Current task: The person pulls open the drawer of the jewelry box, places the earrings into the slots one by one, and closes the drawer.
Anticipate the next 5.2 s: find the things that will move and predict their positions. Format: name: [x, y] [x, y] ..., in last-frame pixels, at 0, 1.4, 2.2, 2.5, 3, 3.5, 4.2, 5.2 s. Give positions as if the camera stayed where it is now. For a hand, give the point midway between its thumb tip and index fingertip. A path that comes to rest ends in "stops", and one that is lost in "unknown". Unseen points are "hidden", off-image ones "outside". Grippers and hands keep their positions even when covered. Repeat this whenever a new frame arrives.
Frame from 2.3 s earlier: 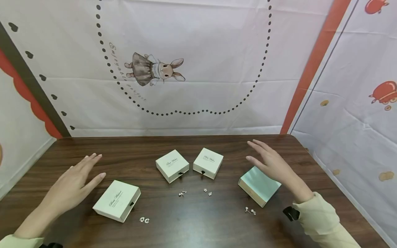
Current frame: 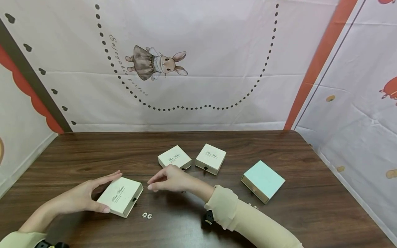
right hand: [145, 187] [130, 202] [136, 202] [138, 203] [141, 203] [145, 204] [151, 206] [151, 217]

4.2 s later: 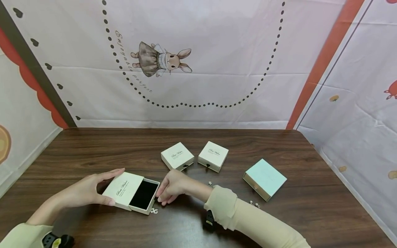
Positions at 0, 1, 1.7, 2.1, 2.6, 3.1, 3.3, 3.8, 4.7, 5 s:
white flower stud earring: [156, 211] [157, 212] [157, 206] [157, 203] [156, 193] [153, 189] [151, 185] [149, 183] [144, 181] [144, 180]
right hand: [154, 201] [154, 212] unknown

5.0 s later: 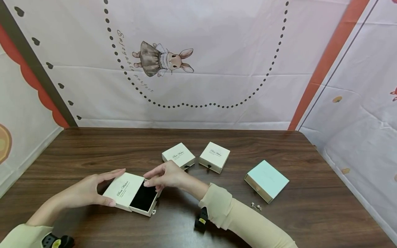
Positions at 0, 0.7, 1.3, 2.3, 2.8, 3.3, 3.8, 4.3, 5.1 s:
white flower stud earring: [145, 180] [146, 183] [146, 189] [148, 192] stops
right hand: [142, 184] [143, 186] [142, 193] [144, 194] [146, 194] unknown

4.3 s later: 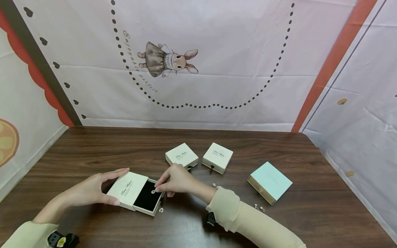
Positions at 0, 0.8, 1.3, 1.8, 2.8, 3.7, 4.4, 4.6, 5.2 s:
white flower stud earring: [161, 210] [161, 210] [161, 210] [161, 210] [162, 208] [164, 198] [163, 194] [161, 193] [160, 188]
right hand: [152, 191] [160, 199] [163, 208] [160, 211] [159, 210] [161, 199] [159, 196] [158, 194] [156, 190]

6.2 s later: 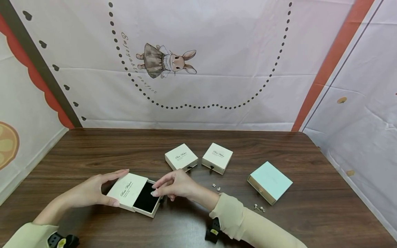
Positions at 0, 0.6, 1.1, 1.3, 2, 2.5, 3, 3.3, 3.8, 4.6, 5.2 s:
white flower stud earring: [153, 191] [152, 197] [148, 199] [145, 200] [147, 202] [147, 203] [148, 203] [149, 204] [148, 203] [145, 204] [145, 204]
right hand: [150, 193] [146, 199] [144, 201] [142, 201] [142, 206] [141, 205] [144, 205] [145, 204] [146, 202] [157, 193] [163, 193]

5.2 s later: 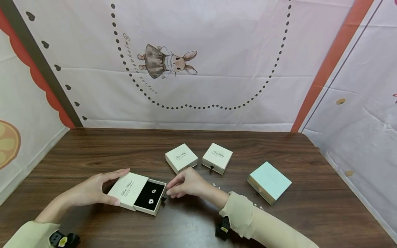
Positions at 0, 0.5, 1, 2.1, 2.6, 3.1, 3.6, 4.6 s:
cream jewelry box with sliding drawer: [135, 193] [135, 193] [135, 192] [133, 192] [132, 191] [131, 191] [130, 191] [128, 190]
right hand: [164, 192] [163, 194] [162, 195] [154, 197] [152, 196] [149, 195] [145, 194] [143, 189]

